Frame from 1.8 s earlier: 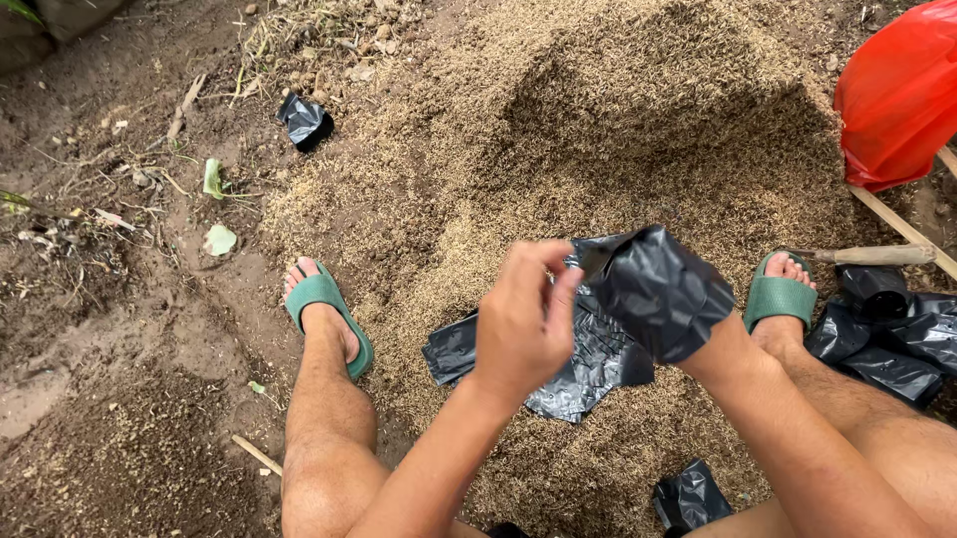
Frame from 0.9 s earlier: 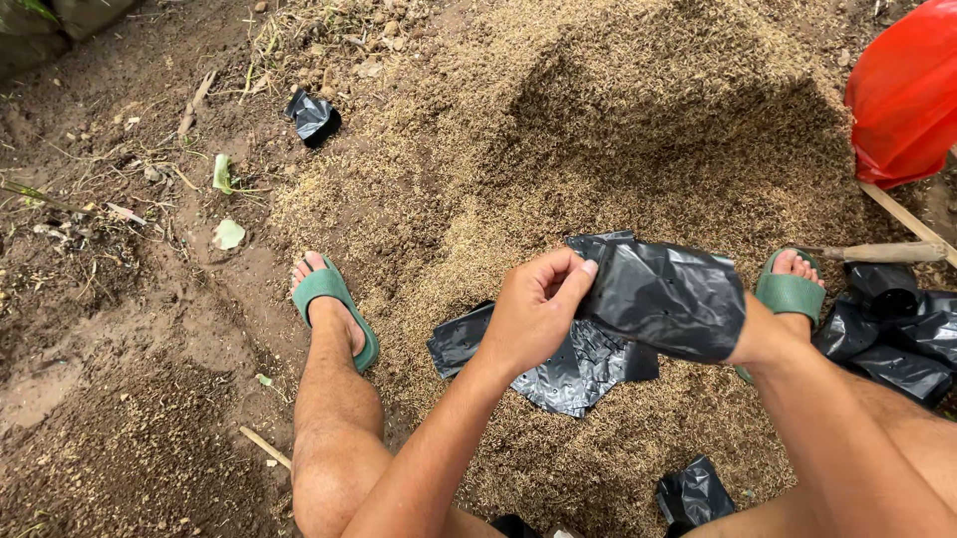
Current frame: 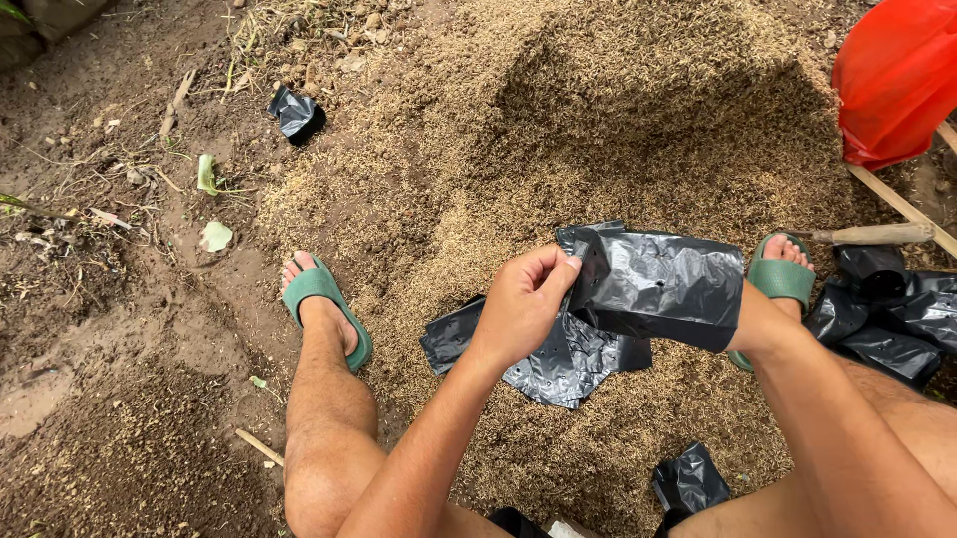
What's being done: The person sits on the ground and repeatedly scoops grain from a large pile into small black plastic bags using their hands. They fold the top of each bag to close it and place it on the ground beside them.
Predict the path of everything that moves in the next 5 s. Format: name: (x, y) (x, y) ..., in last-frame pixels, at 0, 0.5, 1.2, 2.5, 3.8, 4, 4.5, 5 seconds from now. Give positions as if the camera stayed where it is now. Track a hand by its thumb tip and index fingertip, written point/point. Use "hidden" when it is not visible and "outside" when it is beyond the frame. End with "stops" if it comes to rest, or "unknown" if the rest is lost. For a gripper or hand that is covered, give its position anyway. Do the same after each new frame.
small black plastic bag: (655, 287) (645, 311) (922, 256) (879, 330) stops
small black plastic bag: hidden hidden hidden hidden (617, 270) (590, 252) (587, 250) (576, 252)
left hand: (577, 260)/(569, 289) (575, 270)/(564, 297) (612, 315)/(606, 320) (597, 254)/(591, 253) (568, 268)/(564, 260) (557, 261)/(553, 262) (574, 281)/(558, 288) (552, 275)/(544, 252)
right hand: (648, 302)/(629, 279) (642, 337)/(619, 302) (921, 292)/outside (555, 358)/(569, 342) (632, 273)/(631, 222) (616, 253)/(636, 241) (601, 281)/(601, 276) (616, 262)/(613, 249)

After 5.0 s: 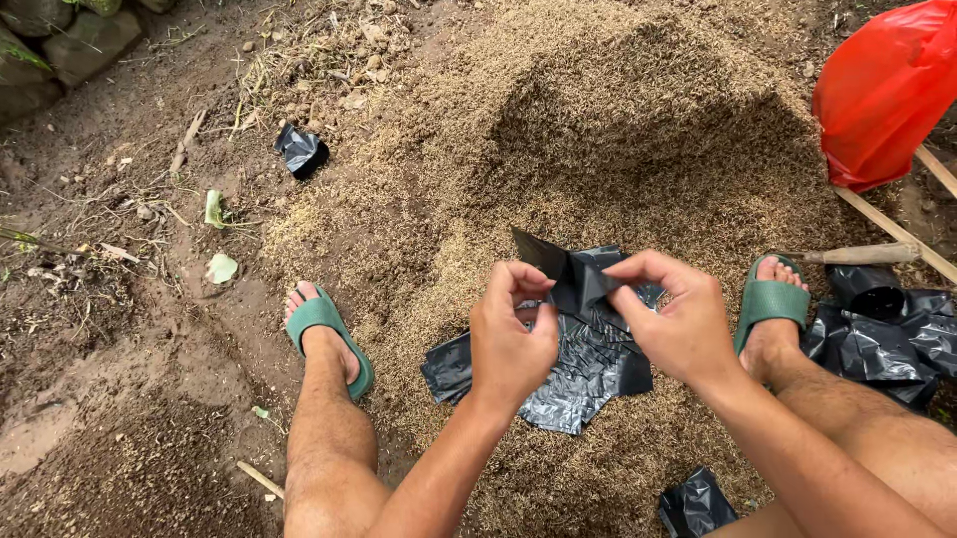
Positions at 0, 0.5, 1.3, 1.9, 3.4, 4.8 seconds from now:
small black plastic bag: (571, 278) (580, 262) (583, 282) (587, 282) (589, 286) (647, 275)
left hand: (549, 300)/(540, 279) (515, 306)/(522, 258) (531, 288)/(526, 252) (553, 295)/(544, 270) (571, 303)/(547, 282) (611, 331)/(610, 313)
right hand: (610, 287)/(607, 274) (654, 274)/(642, 238) (619, 277)/(628, 260) (623, 280)/(616, 262) (630, 289)/(624, 269) (614, 301)/(605, 266)

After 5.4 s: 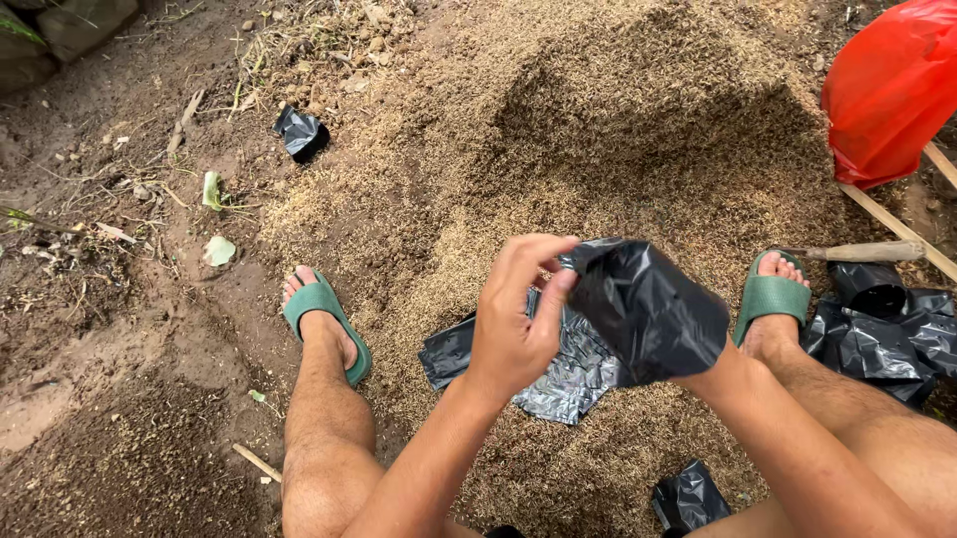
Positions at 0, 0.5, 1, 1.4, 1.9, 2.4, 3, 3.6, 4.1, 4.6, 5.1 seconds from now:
small black plastic bag: (646, 308) (664, 321) (661, 324) (645, 309) (651, 320) (650, 321) (677, 267) (717, 362) (757, 454) stops
left hand: (566, 275)/(572, 248) (597, 311)/(604, 283) (577, 284)/(585, 283) (560, 270)/(559, 269) (581, 290)/(577, 270) (579, 286)/(578, 269) (589, 292)/(582, 264) (582, 298)/(576, 273) (579, 269)/(570, 245) (588, 271)/(577, 249) (592, 275)/(584, 259)
right hand: (608, 318)/(606, 277) (627, 337)/(624, 296) (625, 345)/(614, 309) (642, 337)/(629, 290) (645, 338)/(625, 314) (656, 323)/(630, 308) (714, 277)/(711, 264) (764, 275)/(787, 244) (587, 348)/(603, 322) (592, 345)/(590, 306) (596, 327)/(601, 320)

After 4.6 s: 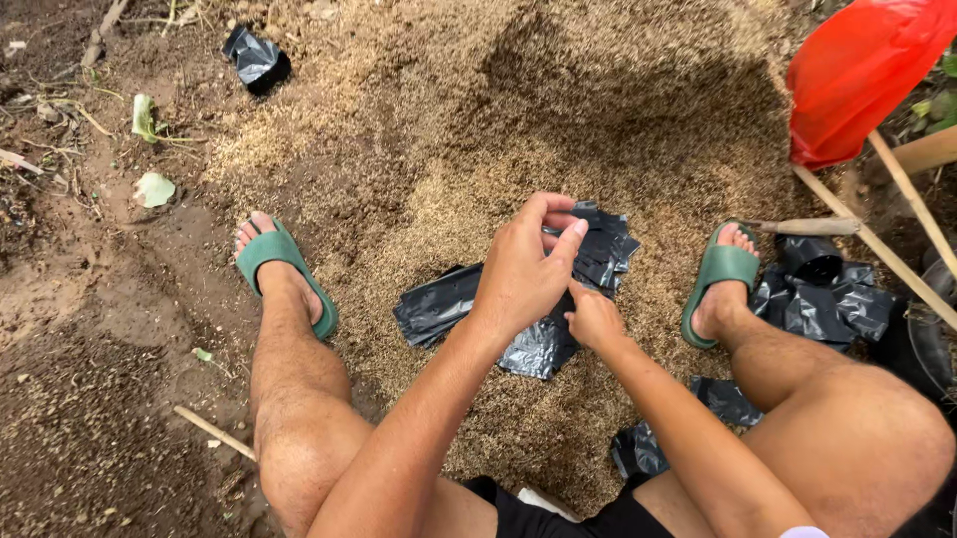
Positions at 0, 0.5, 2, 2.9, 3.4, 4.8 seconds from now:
small black plastic bag: hidden (581, 294) (590, 259) (581, 228) (571, 236) (581, 240)
left hand: (580, 227)/(568, 205) (582, 232)/(573, 217) (560, 253)/(556, 243) (563, 252)/(555, 240) (531, 256)/(542, 207) (531, 261)/(538, 222)
right hand: (562, 308)/(562, 270) (567, 290)/(573, 284) (575, 263)/(579, 243) (596, 247)/(608, 240) (620, 240)/(620, 205) (621, 247)/(609, 210)

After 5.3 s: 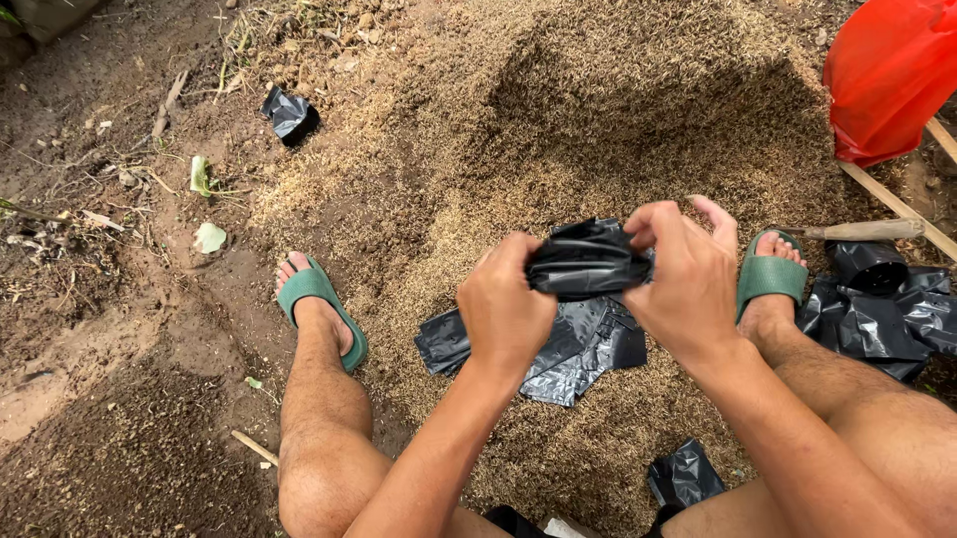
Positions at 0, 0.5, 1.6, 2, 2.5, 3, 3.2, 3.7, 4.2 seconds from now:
small black plastic bag: (586, 262) (586, 265) (605, 239) (608, 262) (650, 297) (649, 295) (648, 290) (652, 304) (652, 296)
left hand: (535, 270)/(537, 248) (538, 287)/(538, 253) (577, 266)/(573, 264) (627, 316)/(628, 298) (668, 366)/(653, 331) (569, 258)/(564, 257) (566, 260)/(561, 265) (583, 272)/(578, 275) (577, 267)/(574, 273)
right hand: (630, 259)/(633, 228) (618, 267)/(636, 226) (589, 286)/(588, 275) (594, 290)/(586, 266) (610, 329)/(596, 290) (633, 335)/(615, 290) (655, 333)/(637, 278) (644, 332)/(627, 292) (647, 314)/(635, 279)

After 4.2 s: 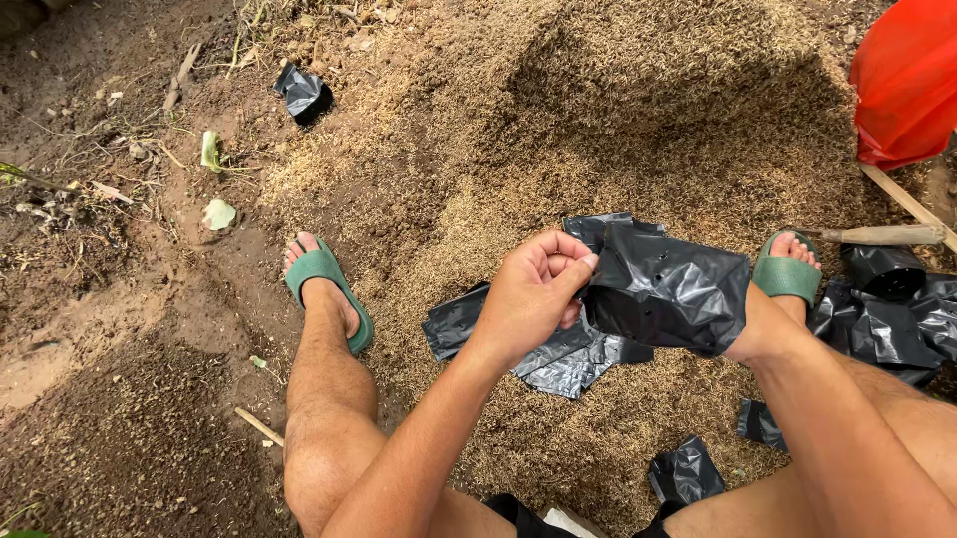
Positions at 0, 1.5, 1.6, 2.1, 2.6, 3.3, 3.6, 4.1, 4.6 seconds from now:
small black plastic bag: (665, 291) (699, 276) (705, 268) (696, 272) (694, 270) (677, 280) (675, 288) (688, 291) (677, 292)
left hand: (592, 258)/(588, 265) (598, 261)/(599, 267) (599, 258)/(598, 250) (587, 262)/(601, 247) (580, 257)/(595, 245) (599, 277)/(605, 263) (610, 285)/(606, 281) (615, 289)/(605, 290) (593, 266)/(591, 273)
right hand: (658, 310)/(647, 274) (761, 235)/(674, 240) (768, 229)/(683, 229) (768, 247)/(685, 238) (756, 252)/(687, 237) (706, 274)/(670, 259) (710, 273)/(761, 229) (735, 270)/(750, 245) (684, 316)/(668, 286)

